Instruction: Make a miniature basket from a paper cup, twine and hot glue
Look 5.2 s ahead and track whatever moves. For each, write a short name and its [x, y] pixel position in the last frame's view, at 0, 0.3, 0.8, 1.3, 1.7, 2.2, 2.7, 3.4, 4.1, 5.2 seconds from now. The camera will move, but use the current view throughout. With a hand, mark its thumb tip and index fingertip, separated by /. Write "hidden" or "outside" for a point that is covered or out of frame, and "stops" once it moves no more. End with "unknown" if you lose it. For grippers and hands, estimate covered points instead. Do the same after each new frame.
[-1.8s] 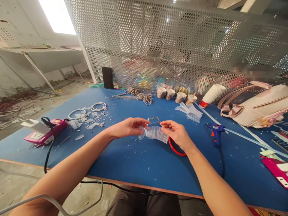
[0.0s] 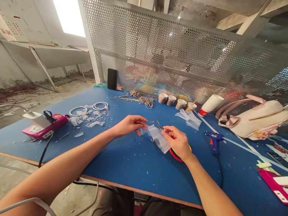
white pleated ribbon strip: [156, 136] [156, 135] [156, 135] [156, 134] [156, 133] [153, 134] [154, 133] [159, 136] [158, 141] [160, 138]
left hand: [146, 127]/[148, 124] [146, 126]/[148, 123] [148, 125]/[148, 126] [148, 123]/[146, 125] [148, 124]/[147, 126] [142, 116]/[139, 124] [144, 119]/[141, 127] [142, 117]/[140, 124] [153, 138]/[154, 136] [150, 133]/[149, 131]

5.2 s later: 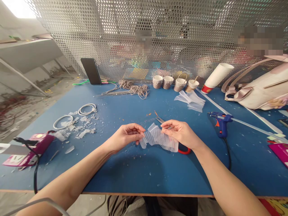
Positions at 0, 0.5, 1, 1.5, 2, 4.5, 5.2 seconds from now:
white pleated ribbon strip: [158, 139] [158, 139] [165, 137] [196, 98] [174, 89] [175, 97] [175, 97]
red and white paper cup: hidden hidden hidden hidden hidden [178, 26] [119, 115]
left hand: [144, 136]/[144, 133] [144, 137]/[144, 135] [138, 123]/[139, 128] [139, 125]/[133, 134] [138, 122]/[137, 129] [123, 114]/[119, 110] [130, 115]/[114, 104]
right hand: [163, 131]/[161, 129] [164, 129]/[162, 127] [165, 125]/[164, 124] [179, 71]/[179, 70] [170, 74]/[169, 71] [188, 23]/[185, 32] [151, 82]/[150, 81]

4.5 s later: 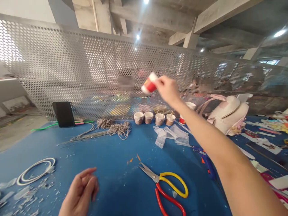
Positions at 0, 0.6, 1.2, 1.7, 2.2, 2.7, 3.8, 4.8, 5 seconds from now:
red and white paper cup: [150, 84] [89, 180] [94, 183] [94, 183] [97, 183] [99, 185] [100, 180] [98, 181] [96, 181]
miniature basket with dark twine handle: [139, 118] [139, 118] [139, 118] [138, 119] [122, 125] [118, 131] [110, 149] [117, 152] [118, 152]
left hand: [95, 177]/[92, 168] [104, 178]/[86, 160] [106, 181]/[91, 163] [105, 180]/[91, 164] [106, 183]/[94, 166] [106, 184]/[95, 167] [103, 189]/[98, 168] [98, 185]/[99, 174] [94, 181]/[99, 175]
right hand: [157, 83]/[156, 87] [134, 123]/[133, 122] [146, 120]/[147, 117] [137, 122]/[137, 119] [125, 131]/[124, 133] [121, 139]/[118, 138] [116, 158]/[111, 157] [120, 142]/[118, 140] [118, 142]/[115, 145]

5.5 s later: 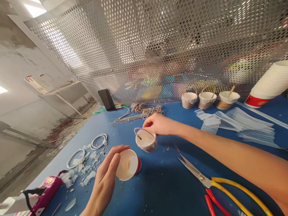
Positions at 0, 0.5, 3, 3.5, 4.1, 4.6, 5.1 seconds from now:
red and white paper cup: [128, 165] [128, 169] hidden hidden [129, 164] [121, 174] [121, 174]
miniature basket with dark twine handle: [146, 140] [140, 150] [173, 101] stops
miniature basket with tan twine handle: [227, 100] [227, 100] [227, 100] [232, 96] [195, 114] [133, 209] [133, 211]
left hand: [119, 154]/[127, 150] [126, 158]/[130, 147] unknown
right hand: [145, 133]/[143, 134] [140, 136]/[138, 141] [192, 79]/[191, 77] [227, 82]/[231, 79] [198, 84]/[193, 86] [135, 192]/[127, 201] outside/[145, 209]

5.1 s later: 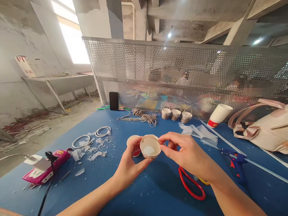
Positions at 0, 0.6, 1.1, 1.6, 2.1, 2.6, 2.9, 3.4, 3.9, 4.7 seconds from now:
miniature basket with tan twine handle: [150, 147] [154, 154] [153, 155] [152, 154] [154, 156] [154, 156] [154, 157] [154, 158] [155, 157] [155, 151]
left hand: [151, 158]/[144, 140] [148, 156]/[148, 145] [146, 150]/[147, 154] [146, 153]/[149, 156] [155, 168]/[151, 145] [156, 168]/[151, 144] [157, 168]/[152, 145] [155, 166]/[152, 145] [156, 169]/[153, 146] [152, 156]/[150, 143]
right hand: [161, 146]/[156, 145] [161, 141]/[158, 143] [162, 142]/[157, 144] [161, 146]/[159, 147] [162, 144]/[159, 143] [161, 148]/[161, 151] [159, 146]/[162, 151] [169, 154]/[160, 153] [165, 146]/[165, 147] [163, 144]/[164, 146]

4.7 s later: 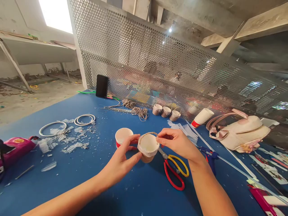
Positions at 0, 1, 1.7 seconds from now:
left hand: [143, 152]/[142, 138] [143, 151]/[142, 143] [142, 158]/[145, 145]

